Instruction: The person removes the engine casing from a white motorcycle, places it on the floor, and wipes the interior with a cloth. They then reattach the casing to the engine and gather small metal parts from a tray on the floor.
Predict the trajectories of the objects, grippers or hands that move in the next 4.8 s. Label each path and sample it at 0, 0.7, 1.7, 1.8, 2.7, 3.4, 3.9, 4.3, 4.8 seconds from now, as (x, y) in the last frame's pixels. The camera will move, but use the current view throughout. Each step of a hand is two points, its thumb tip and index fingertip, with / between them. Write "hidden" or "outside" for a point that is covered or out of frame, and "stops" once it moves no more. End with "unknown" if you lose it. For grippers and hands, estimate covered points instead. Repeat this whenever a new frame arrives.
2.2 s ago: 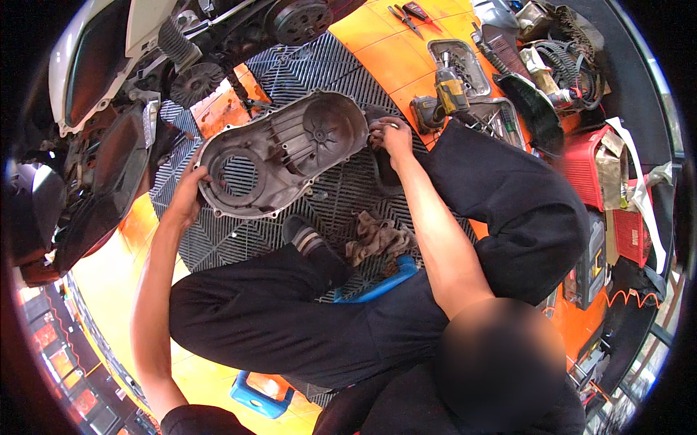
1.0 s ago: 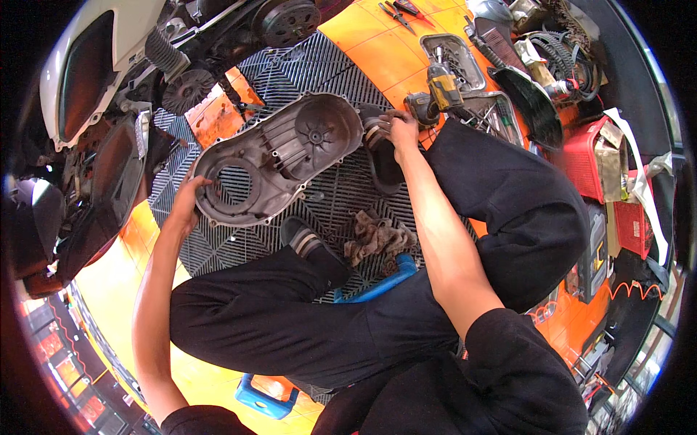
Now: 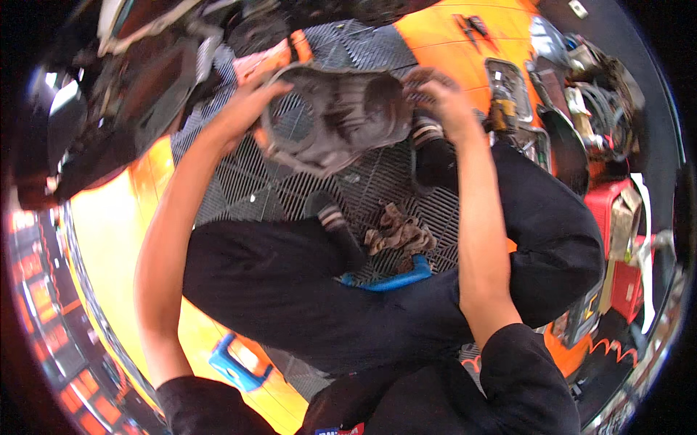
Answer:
grey metal engine casing: (332, 117) (327, 114) (329, 115) (333, 115) (333, 117) (336, 116) (334, 118) (326, 118) (284, 106)
dirty brown rag: (399, 234) (391, 228) (387, 231) (386, 230) (382, 231) (385, 229) (385, 231) (383, 235) (395, 231)
left hand: (288, 86)/(288, 80) (305, 69)/(305, 69) (286, 85)/(287, 86) (284, 83)/(287, 87) (276, 86)/(281, 94) (276, 85)/(283, 97) (277, 90)/(281, 87) (269, 92)/(274, 91) (123, 155)/(152, 144)
right hand: (423, 88)/(411, 79) (410, 232)/(414, 232) (396, 229)/(399, 229) (396, 228)/(398, 227) (394, 221)/(394, 223) (399, 217)/(397, 216) (397, 220)/(396, 221) (391, 215)/(395, 203) (431, 105)/(414, 91)

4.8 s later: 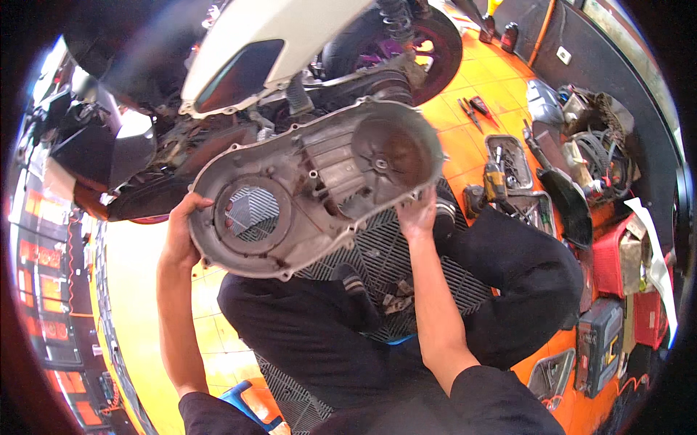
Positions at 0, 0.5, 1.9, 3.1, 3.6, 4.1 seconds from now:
grey metal engine casing: (316, 187) (346, 191) (365, 148) (346, 124) (350, 121) (348, 115)
left hand: (203, 196)/(223, 195) (151, 199)/(220, 181) (297, 171)/(308, 169) (280, 150)/(285, 155) (278, 146)/(282, 153) (276, 143)/(283, 150)
right hand: (432, 186)/(418, 176) (507, 138)/(489, 119) (448, 120)/(434, 119) (429, 96)/(422, 98) stops

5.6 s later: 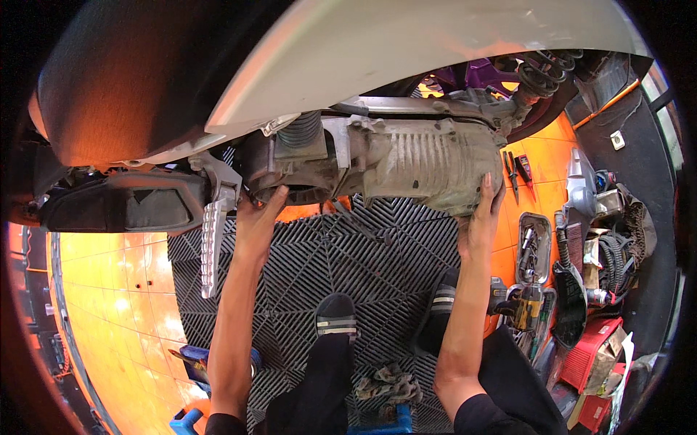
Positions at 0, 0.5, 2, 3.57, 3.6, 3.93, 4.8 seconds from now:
ribbed rubber air duct: (300, 136) (300, 136) (323, 156) (312, 149) stops
left hand: (283, 188)/(267, 173) (280, 186)/(276, 184) (348, 205)/(298, 157) (292, 210)/(264, 193) (295, 206)/(268, 190) (288, 185)/(275, 172) (289, 189)/(258, 169)
right hand: (489, 178)/(497, 174) (491, 180)/(497, 175) (416, 165)/(395, 164) (430, 169)/(408, 169) (428, 169)/(408, 170) (419, 171)/(404, 173) (444, 198)/(418, 191)

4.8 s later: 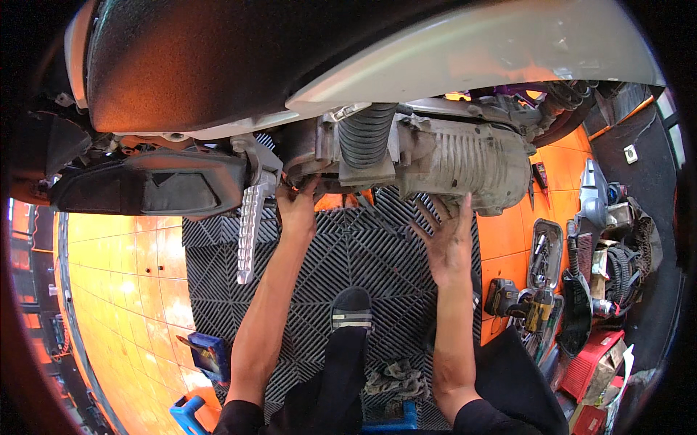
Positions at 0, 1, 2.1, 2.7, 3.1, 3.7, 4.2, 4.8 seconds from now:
ribbed rubber air duct: (366, 141) (366, 141) (366, 141) (366, 141) (366, 141) (366, 141) (366, 141) (356, 129)
left hand: (317, 179)/(286, 158) (309, 183)/(290, 171) (307, 176)/(290, 163) (310, 173)/(292, 162) (309, 173)/(296, 162) (307, 174)/(289, 162) (309, 176)/(302, 164) (382, 166)/(324, 109)
right hand: (472, 198)/(444, 190) (523, 196)/(503, 178) (523, 193)/(500, 178) (521, 194)/(497, 179) (483, 202)/(470, 186) (465, 187)/(429, 166) (441, 179)/(421, 165) (437, 174)/(425, 164)

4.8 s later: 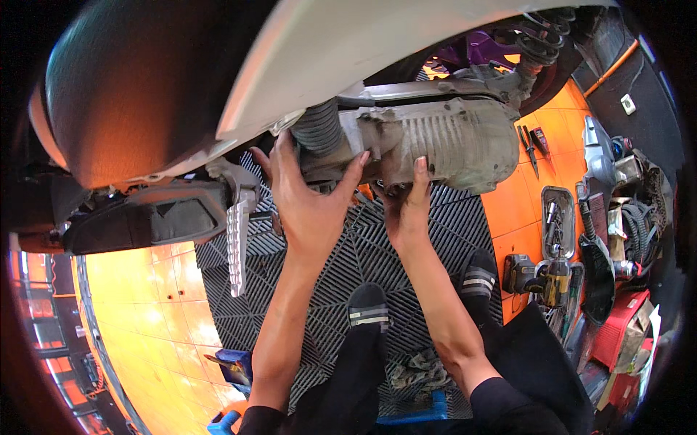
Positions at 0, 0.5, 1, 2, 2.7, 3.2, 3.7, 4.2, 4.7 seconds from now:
grey metal engine casing: (401, 145) (402, 139) (401, 139) (392, 141) (387, 148) (390, 146) (388, 148) stops
left hand: (358, 163)/(290, 120) (353, 182)/(296, 147) (352, 168)/(291, 129) (318, 164)/(282, 126) (294, 177)/(285, 173) stops
right hand: (421, 160)/(412, 151) (405, 155)/(407, 149) (407, 156)/(410, 152) (415, 161)/(404, 154) (433, 167)/(410, 158) (502, 180)/(478, 158) (518, 162)/(495, 146) stops

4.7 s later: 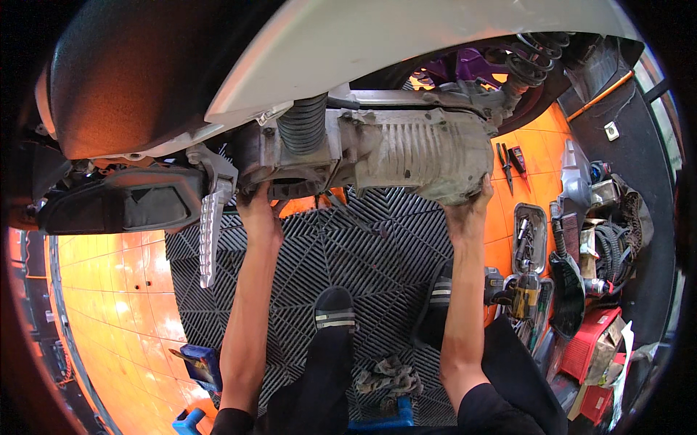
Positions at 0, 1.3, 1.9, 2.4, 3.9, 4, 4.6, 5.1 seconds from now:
right hand: (493, 177)/(470, 160) (499, 176)/(480, 157) (496, 176)/(473, 157) (493, 176)/(468, 158) (499, 168)/(473, 149) (501, 169)/(474, 150) (533, 182)/(531, 173) (526, 144)/(522, 141)

